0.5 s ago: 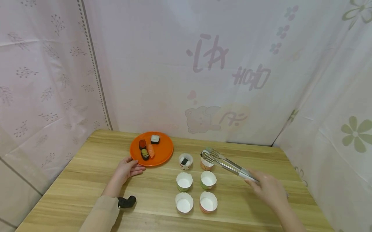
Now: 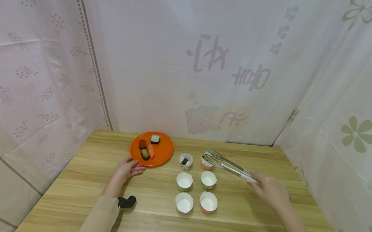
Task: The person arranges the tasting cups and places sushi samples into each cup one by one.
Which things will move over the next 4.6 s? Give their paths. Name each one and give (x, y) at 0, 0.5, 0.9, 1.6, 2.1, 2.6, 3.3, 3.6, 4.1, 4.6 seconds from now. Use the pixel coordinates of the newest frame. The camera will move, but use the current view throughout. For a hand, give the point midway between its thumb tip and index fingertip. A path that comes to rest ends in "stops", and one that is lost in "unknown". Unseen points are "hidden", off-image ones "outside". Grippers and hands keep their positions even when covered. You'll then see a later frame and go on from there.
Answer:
metal tongs with white grips: (239, 172) (241, 174) (242, 174) (242, 174) (242, 174) (241, 173) (235, 167) (232, 164) (226, 160) (218, 154)
right hand: (254, 177) (256, 179) (256, 178) (256, 179) (255, 179) (254, 178) (248, 171) (245, 167) (237, 162) (229, 156)

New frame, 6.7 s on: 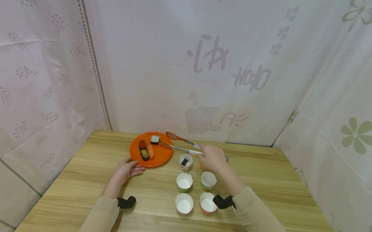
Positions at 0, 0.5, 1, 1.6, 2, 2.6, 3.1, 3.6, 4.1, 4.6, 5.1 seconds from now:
metal tongs with white grips: (192, 147) (188, 145) (185, 144) (182, 144) (181, 143) stops
right hand: (202, 150) (197, 145) (194, 146) (192, 146) (191, 145) (190, 146) (188, 147) (188, 149) stops

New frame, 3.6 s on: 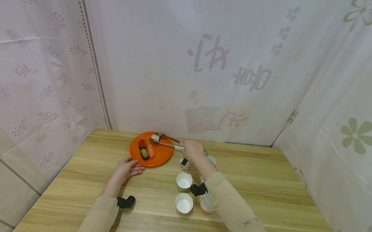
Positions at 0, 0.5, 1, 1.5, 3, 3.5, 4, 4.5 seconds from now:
metal tongs with white grips: (178, 144) (179, 145) (179, 145) (180, 145) (189, 145) (194, 147) (202, 151) (208, 155)
square white sushi roll with black seaweed: (155, 139) (155, 138) (155, 138) (156, 139) (161, 136) (164, 136) (169, 139) (173, 142)
right hand: (188, 149) (188, 148) (188, 149) (189, 150) (198, 147) (205, 149) (212, 154) (218, 158)

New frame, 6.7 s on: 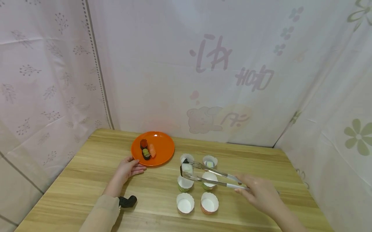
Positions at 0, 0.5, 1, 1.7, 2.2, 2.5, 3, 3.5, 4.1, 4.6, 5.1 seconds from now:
metal tongs with white grips: (229, 180) (229, 183) (228, 184) (227, 185) (227, 185) (227, 185) (227, 185) (227, 183) (222, 177) (214, 171) (205, 165)
square white sushi roll with black seaweed: (186, 169) (186, 174) (186, 177) (186, 178) (186, 179) (186, 179) (186, 181) stops
right hand: (241, 183) (240, 185) (240, 186) (239, 187) (239, 187) (238, 187) (238, 187) (238, 186) (234, 180) (226, 174) (216, 167)

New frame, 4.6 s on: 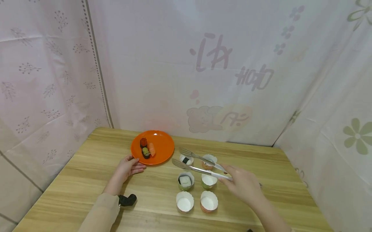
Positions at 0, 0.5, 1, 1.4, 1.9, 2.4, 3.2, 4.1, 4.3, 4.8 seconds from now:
metal tongs with white grips: (214, 170) (205, 164) (196, 158) (191, 154) (184, 154) (182, 156) (181, 159) (178, 160) stops
right hand: (225, 173) (216, 165) (207, 159) (201, 156) (193, 158) (191, 160) (190, 164) (188, 167) stops

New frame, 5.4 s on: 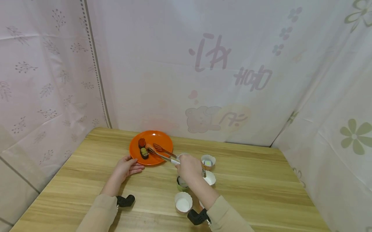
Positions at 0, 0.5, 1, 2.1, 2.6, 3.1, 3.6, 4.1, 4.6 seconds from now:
metal tongs with white grips: (174, 159) (175, 159) (175, 159) (178, 158) (182, 158) (186, 159) (192, 161) (202, 165) (214, 169)
orange salmon nigiri: (150, 149) (150, 148) (150, 148) (151, 146) (153, 145) (155, 144) (159, 144) (166, 144) (177, 146)
right hand: (185, 166) (185, 166) (185, 166) (188, 164) (190, 160) (195, 161) (201, 164) (212, 167) (224, 171)

